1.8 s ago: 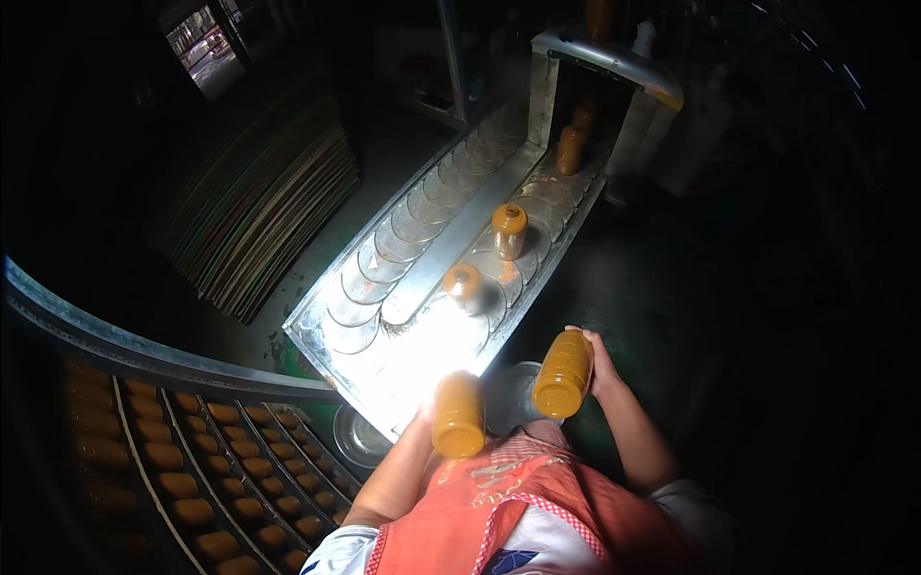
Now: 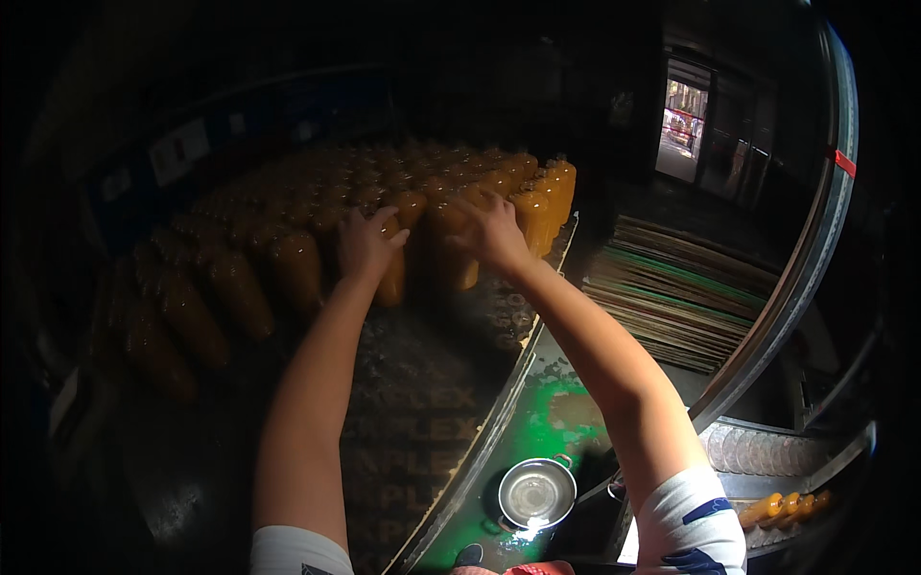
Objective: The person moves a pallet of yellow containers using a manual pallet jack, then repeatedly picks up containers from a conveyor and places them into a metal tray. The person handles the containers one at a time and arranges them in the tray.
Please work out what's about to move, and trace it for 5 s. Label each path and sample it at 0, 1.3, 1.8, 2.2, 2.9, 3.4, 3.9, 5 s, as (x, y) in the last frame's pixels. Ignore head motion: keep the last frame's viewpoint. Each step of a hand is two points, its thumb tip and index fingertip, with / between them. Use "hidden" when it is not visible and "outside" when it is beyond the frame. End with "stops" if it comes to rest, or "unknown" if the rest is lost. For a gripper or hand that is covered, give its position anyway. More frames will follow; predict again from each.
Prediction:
yellow glazed bottle: (528, 223) (528, 223) (528, 223) (528, 223) (528, 223) (528, 223) (685, 185) hidden
left hand: (405, 232)/(394, 205) outside outside (760, 538)/(756, 546) (808, 524)/(813, 514) unknown
right hand: (460, 246)/(457, 206) outside outside unknown

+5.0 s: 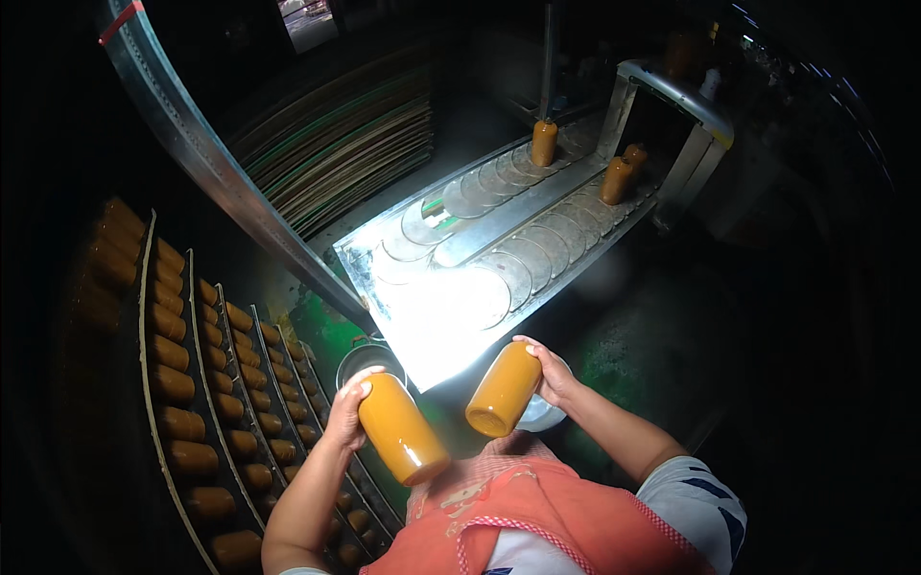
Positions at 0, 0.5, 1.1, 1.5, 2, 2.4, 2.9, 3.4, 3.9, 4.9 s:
yellow glazed bottle: (403, 427) (501, 400) (510, 217) (541, 221) stops
yellow glazed bottle: (504, 388) (570, 396) (574, 197) (584, 188) (574, 199) stops
yellow glazed bottle: hidden hidden hidden hidden hidden (94, 450) (109, 447) (104, 442) (343, 472) (571, 269)
yellow glazed bottle: hidden hidden hidden hidden hidden (92, 328) (105, 327) (115, 326) (482, 413) (644, 250)
left hand: (365, 384)/(378, 371) (502, 377)/(517, 387) (507, 248)/(504, 232) (532, 255)/(534, 239) (249, 387)/(252, 378) (89, 454)/(76, 448) (96, 430)/(85, 428) (99, 442)/(85, 433) (321, 431)/(339, 403) (550, 252)/(552, 244)
right hand: (523, 348)/(508, 340) (573, 376)/(555, 375) (563, 226)/(569, 206) (558, 219)/(560, 202) (516, 354)/(508, 345) (300, 346)/(282, 338) (99, 329)/(85, 310) (123, 312)/(110, 292) (513, 364)/(499, 345) (665, 246)/(663, 232)

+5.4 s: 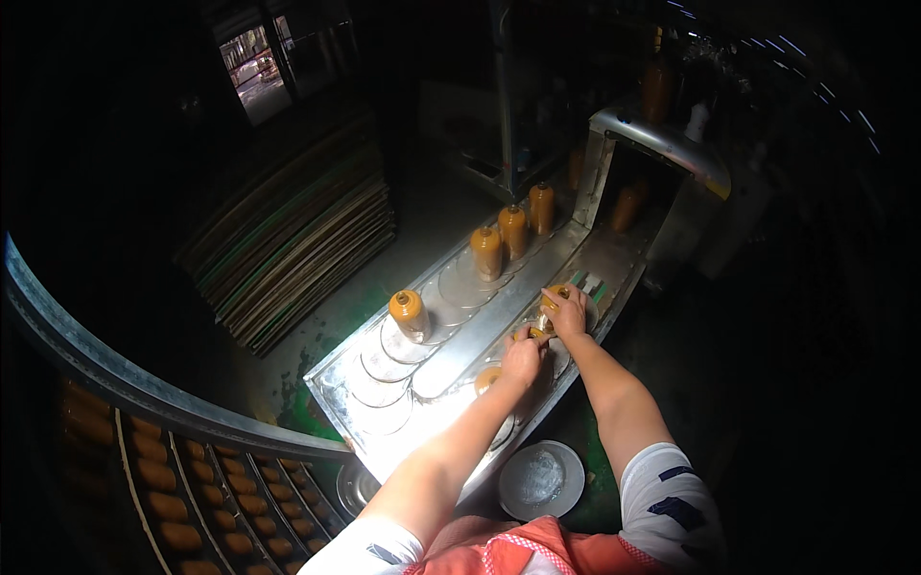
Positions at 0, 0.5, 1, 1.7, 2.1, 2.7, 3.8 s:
yellow glazed bottle: (535, 341) (558, 391) stops
yellow glazed bottle: (557, 305) (576, 295) stops
yellow glazed bottle: hidden hidden hidden hidden hidden outside (645, 391)
left hand: (542, 352)/(548, 334) (418, 532)/(420, 525) unknown
right hand: (545, 310)/(545, 289) (567, 455)/(561, 448) (413, 524)/(404, 520) unknown

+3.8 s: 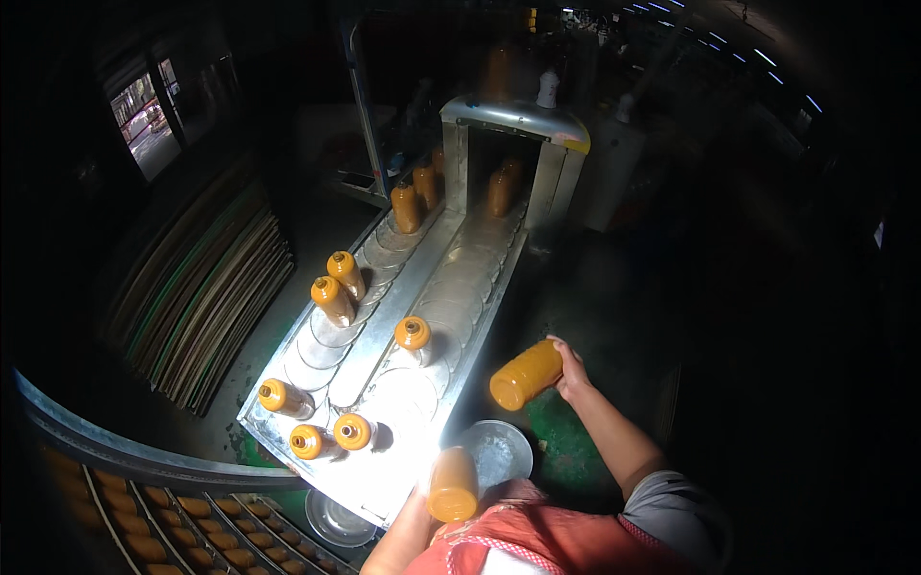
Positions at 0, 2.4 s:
right hand: (555, 343)/(545, 339) outside

